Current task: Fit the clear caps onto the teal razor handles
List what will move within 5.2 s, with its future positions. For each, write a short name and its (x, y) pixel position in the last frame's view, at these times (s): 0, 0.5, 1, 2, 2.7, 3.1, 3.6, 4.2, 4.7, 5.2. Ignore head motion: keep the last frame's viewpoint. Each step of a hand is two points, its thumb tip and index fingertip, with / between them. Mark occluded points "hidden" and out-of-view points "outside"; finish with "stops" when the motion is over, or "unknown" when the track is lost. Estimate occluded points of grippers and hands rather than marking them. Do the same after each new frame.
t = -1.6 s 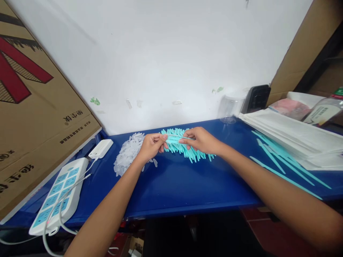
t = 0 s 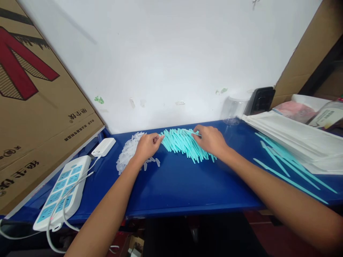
bunch of teal razors: (292, 163) (292, 163) (292, 163) (292, 163) (292, 163) (285, 161) (278, 154) (263, 146) (255, 142) (215, 140)
left hand: (164, 138)/(158, 145) (161, 143)/(155, 149) (166, 141)/(164, 141) (163, 145)/(159, 150) (167, 145)/(159, 150) (167, 145)/(160, 150) (168, 145)/(161, 150) (168, 144)/(161, 150) (168, 144)/(161, 150) (172, 138)/(171, 148)
right hand: (194, 134)/(194, 132) (191, 134)/(192, 137) (188, 136)/(187, 139) (200, 130)/(202, 133) (256, 149)/(267, 148) (278, 165)/(285, 169) (274, 162)/(289, 166) (256, 149)/(267, 157) (247, 148)/(258, 154) (208, 150)/(220, 150)

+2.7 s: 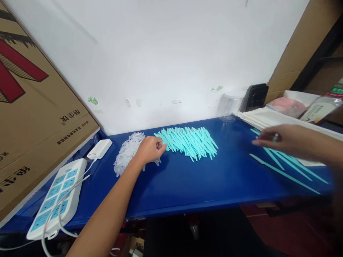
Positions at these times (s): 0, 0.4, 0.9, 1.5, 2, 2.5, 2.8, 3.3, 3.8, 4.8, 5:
bunch of teal razors: (287, 161) (280, 156) (274, 149) (260, 142) (251, 138) (213, 138) (175, 143) (176, 143) (175, 138) (190, 130) (193, 135)
left hand: (165, 145)/(157, 150) (166, 145)/(159, 150) (166, 144)/(159, 150) (166, 144)/(159, 150) (166, 143)/(159, 150) (170, 137)/(169, 148) (171, 137)/(171, 149) (169, 135)/(163, 147) (168, 132)/(160, 143) (156, 131)/(150, 142) (157, 132)/(150, 143)
right hand: (253, 145)/(263, 144) (274, 160)/(280, 163) (269, 157)/(283, 161) (252, 145)/(263, 152) (244, 144)/(254, 150) (206, 148)/(218, 148) (183, 156)/(195, 151) (183, 151)/(192, 154) (180, 138)/(188, 146) (194, 133)/(195, 134) (191, 136)/(194, 135)

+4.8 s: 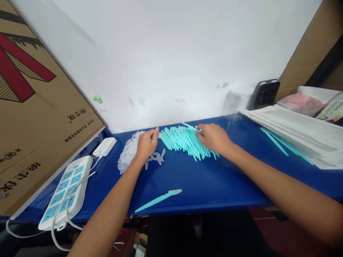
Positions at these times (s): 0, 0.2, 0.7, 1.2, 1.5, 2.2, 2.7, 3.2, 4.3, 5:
teal razor handle: (159, 199) (159, 199) (159, 199) (159, 199) (159, 199) (159, 199) (159, 199) (159, 199) (159, 199) (155, 178)
teal razor handle: hidden hidden hidden (194, 158) (193, 158) (200, 160) (193, 130) (180, 135) hidden hidden
left hand: (158, 130)/(152, 141) (159, 130)/(152, 141) (159, 131)/(153, 142) (159, 131)/(152, 142) (159, 134)/(152, 144) (154, 142)/(152, 141) (170, 150)/(162, 146) (167, 136)/(166, 134) (155, 135)/(152, 141) (152, 139)/(151, 141)
right hand: (197, 132)/(198, 133) (194, 135)/(197, 134) (198, 132)/(203, 139) (191, 145)/(199, 149) (191, 156)/(200, 156) (197, 156)/(202, 157) (196, 136)/(199, 138) (192, 140)/(191, 141) (180, 135)/(179, 135) (159, 185)/(168, 181)

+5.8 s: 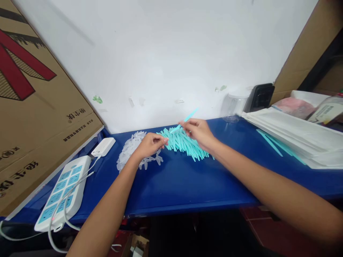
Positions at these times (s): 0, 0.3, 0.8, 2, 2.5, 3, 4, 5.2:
teal razor handle: (185, 121) (185, 129) hidden hidden hidden hidden hidden hidden
large pile of teal razor handles: (188, 143) (188, 143) (188, 143) (188, 143) (188, 143) (188, 143) (190, 140) (204, 135)
stack of white padded envelopes: (298, 136) (298, 136) (298, 136) (307, 134) (308, 135) (306, 135) (295, 134) (295, 134)
left hand: (169, 140)/(167, 146) (161, 136)/(158, 143) (157, 140)/(153, 146) (160, 140)/(159, 144) (160, 141)/(161, 138) (162, 142)/(164, 138) (187, 149)/(175, 131) (204, 140)/(190, 127)
right hand: (181, 121)/(184, 129) (184, 127)/(180, 129) (193, 120)/(185, 120) (243, 120)/(245, 124) (242, 120)/(245, 124) (241, 122)/(244, 124) (191, 150)/(195, 129) (209, 138)/(206, 123)

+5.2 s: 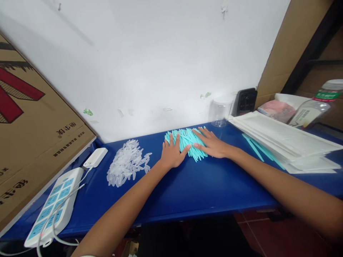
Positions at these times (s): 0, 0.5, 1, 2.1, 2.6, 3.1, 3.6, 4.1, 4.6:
few teal razors: (257, 147) (257, 147) (258, 148) (212, 132) (163, 143) (161, 144) (161, 139) stops
large pile of teal razor handles: (190, 143) (191, 143) (183, 144) stops
left hand: (190, 148)/(179, 135) (181, 153)/(173, 137) (175, 155)/(170, 138) (171, 149)/(167, 138) (158, 141)/(157, 150) (156, 140)/(153, 152) (151, 137)/(151, 149) (152, 138)/(150, 148) (151, 138)/(150, 147)
right hand: (195, 146)/(194, 130) (240, 148)/(251, 157) (256, 152)/(266, 152) (218, 136)/(225, 142) (175, 144)/(181, 147) (173, 143)/(177, 149) (176, 137)/(180, 144) stops

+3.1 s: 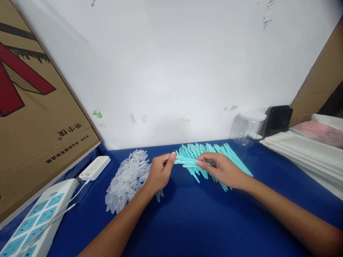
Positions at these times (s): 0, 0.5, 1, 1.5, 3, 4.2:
few teal razors: (186, 162) (187, 155) (188, 155) (187, 156) (192, 157) (205, 165)
clear plastic cap: hidden hidden hidden (171, 152) (166, 152) (160, 154)
left hand: (174, 154)/(168, 169) (169, 150)/(166, 165) (169, 151)/(165, 163) (169, 151)/(165, 162) (162, 147)/(158, 160) (159, 150)/(156, 159)
right hand: (197, 161)/(201, 169) (202, 154)/(205, 162) (202, 155)/(206, 162) (204, 154)/(206, 161) (208, 151)/(211, 158) (207, 157)/(211, 163)

